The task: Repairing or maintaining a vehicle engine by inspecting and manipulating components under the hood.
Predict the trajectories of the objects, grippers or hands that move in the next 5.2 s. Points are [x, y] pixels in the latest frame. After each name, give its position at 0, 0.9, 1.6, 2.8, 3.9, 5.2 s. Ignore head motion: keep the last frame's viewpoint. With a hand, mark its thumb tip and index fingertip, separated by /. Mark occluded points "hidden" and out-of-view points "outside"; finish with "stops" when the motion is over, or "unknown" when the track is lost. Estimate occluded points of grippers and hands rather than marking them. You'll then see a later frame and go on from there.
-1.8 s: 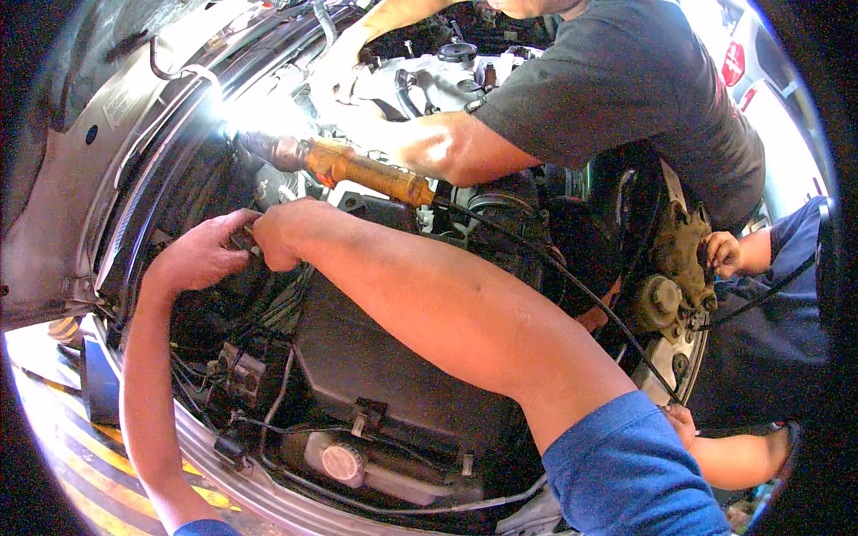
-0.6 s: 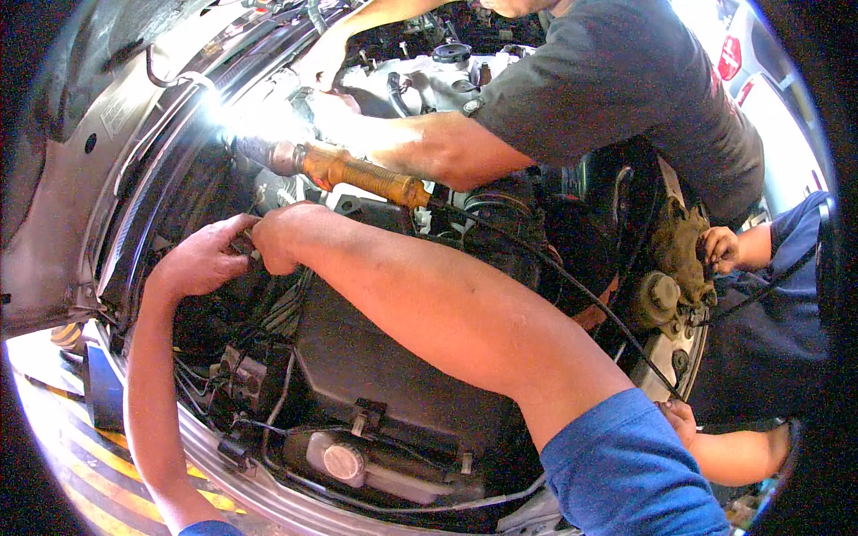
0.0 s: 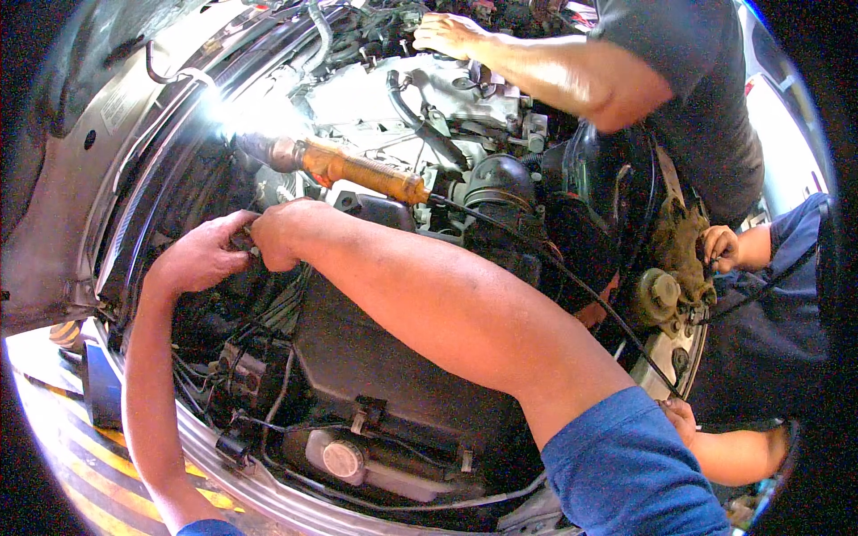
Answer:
left hand: [245, 259]/[255, 223] [239, 256]/[248, 215] [232, 261]/[236, 229] stops

